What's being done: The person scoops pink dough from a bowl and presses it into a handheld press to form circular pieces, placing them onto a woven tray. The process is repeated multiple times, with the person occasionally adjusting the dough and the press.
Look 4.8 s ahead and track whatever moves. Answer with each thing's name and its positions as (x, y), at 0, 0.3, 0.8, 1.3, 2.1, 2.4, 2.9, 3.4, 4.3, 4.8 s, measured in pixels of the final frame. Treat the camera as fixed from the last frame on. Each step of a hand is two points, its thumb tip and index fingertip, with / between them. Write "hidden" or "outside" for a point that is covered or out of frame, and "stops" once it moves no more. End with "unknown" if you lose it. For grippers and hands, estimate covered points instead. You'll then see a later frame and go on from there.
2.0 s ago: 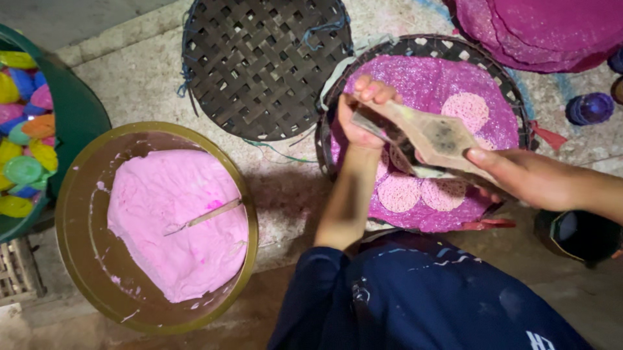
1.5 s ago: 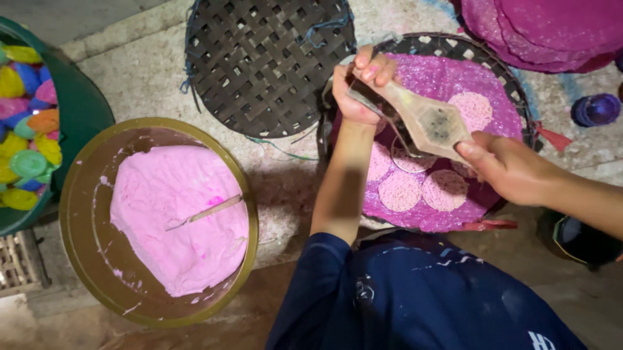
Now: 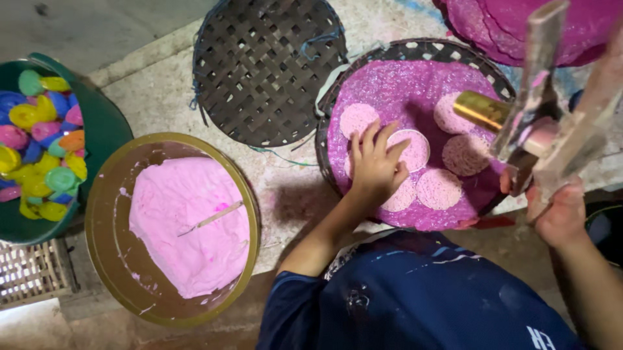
wooden dough press with brass tube: (540, 134) (548, 144) (554, 152) (568, 151) (524, 121) (515, 129) (494, 132) (394, 124) (372, 116) (381, 113)
white plastic ring mold: (408, 151) (408, 149) (409, 151) (408, 103) (360, 137) (363, 144) (379, 141) stops
left hand: (401, 166)/(406, 142) (401, 167)/(409, 149) (412, 175)/(407, 127) (412, 133)/(392, 73) (349, 183)/(311, 160) (362, 169)/(342, 117) (395, 153)/(361, 95) (303, 84)/(320, 91) (290, 81)/(304, 92) (301, 78)/(314, 87)
right hand: (572, 188)/(525, 180) (583, 207)/(523, 195) (579, 220)/(531, 202) (592, 212)/(532, 204) (559, 177)/(504, 168) (551, 186)/(496, 166) (520, 175)/(474, 175) (429, 121)/(456, 155) (402, 127)/(416, 133) (414, 118)/(425, 123)

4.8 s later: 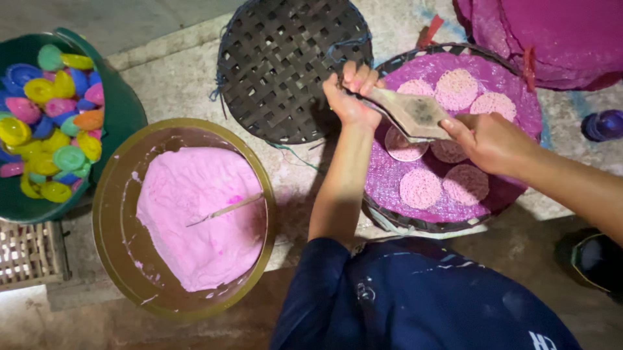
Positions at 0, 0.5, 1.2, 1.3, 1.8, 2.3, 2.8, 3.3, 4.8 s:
wooden dough press with brass tube: (414, 115) (437, 116) (558, 141) (557, 131) (455, 291) outside outside (79, 342) (122, 297)
white plastic ring mold: (406, 142) (406, 142) (378, 171) (379, 172) (370, 174) stops
thin dough knife: (229, 209) (229, 209) (229, 209) (229, 209) (229, 209) (229, 209) (229, 209) (207, 184) (171, 266)
left hand: (336, 73)/(348, 83) (358, 99)/(363, 77) (383, 198)/(366, 144) (384, 197)/(367, 146) (493, 329)/(516, 270) outside outside (111, 334)/(82, 338) (151, 303)/(99, 288)
right hand: (448, 121)/(455, 129) (468, 143)/(473, 144) (584, 193)/(541, 188) (579, 194)/(538, 193) (514, 311)/(510, 261) outside (138, 343)/outside (174, 249)/(174, 234) (125, 331)/(116, 320)

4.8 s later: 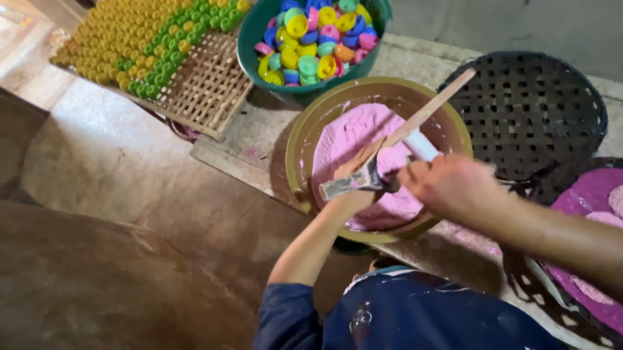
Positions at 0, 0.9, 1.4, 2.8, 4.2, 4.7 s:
wooden dough press with brass tube: (385, 160) (342, 157) (338, 150) (565, 228) outside (610, 208)
thin dough knife: (401, 173) (410, 156) (401, 164) (349, 190) stops
left hand: (396, 182)/(380, 141) (363, 163)/(359, 143) (354, 149)/(347, 134) (493, 265)/(509, 235) (551, 170)/(584, 156) (504, 150)/(517, 154)
right hand: (428, 176)/(419, 166) (480, 170)/(448, 157) (433, 168)/(408, 149) outside outside (620, 246)/(613, 291)

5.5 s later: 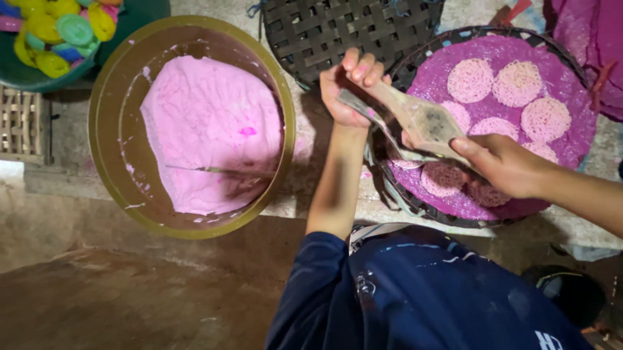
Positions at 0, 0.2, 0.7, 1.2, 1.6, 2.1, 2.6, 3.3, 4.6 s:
wooden dough press with brass tube: (423, 124) (443, 127) (437, 119) (560, 127) (546, 81) (367, 21) (382, 12) stops
white plastic ring mold: (406, 151) (406, 151) (406, 151) (416, 154) (375, 125) (343, 173) (383, 148) hidden (372, 162)
small purple cup: hidden hidden hidden hidden hidden outside outside outside (617, 113)
left hand: (337, 69)/(347, 72) (352, 76)/(363, 75) (348, 59)/(371, 61) (416, 185)/(408, 120) (394, 147)/(358, 105) (357, 178)/(336, 150) (397, 149)/(393, 123) (426, 147)/(426, 121) (423, 133)/(421, 107)
right hand: (458, 143)/(458, 164) (468, 139)/(471, 169) (468, 138)/(461, 135) (594, 193)/(551, 167) (552, 123)/(521, 117) (368, 59)/(399, 43) outside outside (567, 131)/outside

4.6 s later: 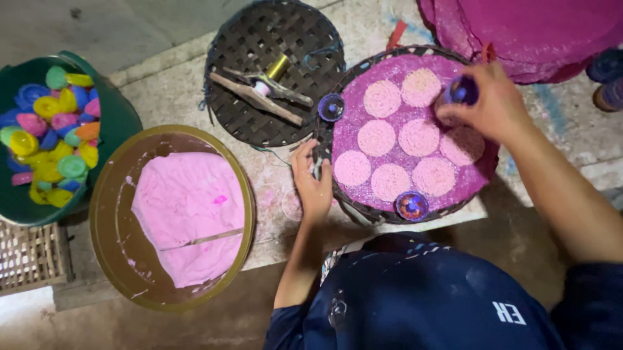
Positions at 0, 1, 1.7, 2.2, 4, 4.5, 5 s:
woven tray with pink liner: (407, 134) (407, 134) (407, 134) (407, 134) (583, 159) (561, 158) (563, 160)
small purple cup: (462, 91) outside stops
stack of colorful small cups: (610, 95) outside outside (343, 15) (458, 101) stops
left hand: (326, 163)/(313, 144) (296, 178)/(301, 166) (312, 189)/(307, 177) (324, 195)/(318, 192) (450, 71)/(460, 62) (463, 49)/(457, 56) (421, 82)/(405, 72)
right hand: (435, 119)/(461, 76) outside outside (344, 4)/outside outside outside outside

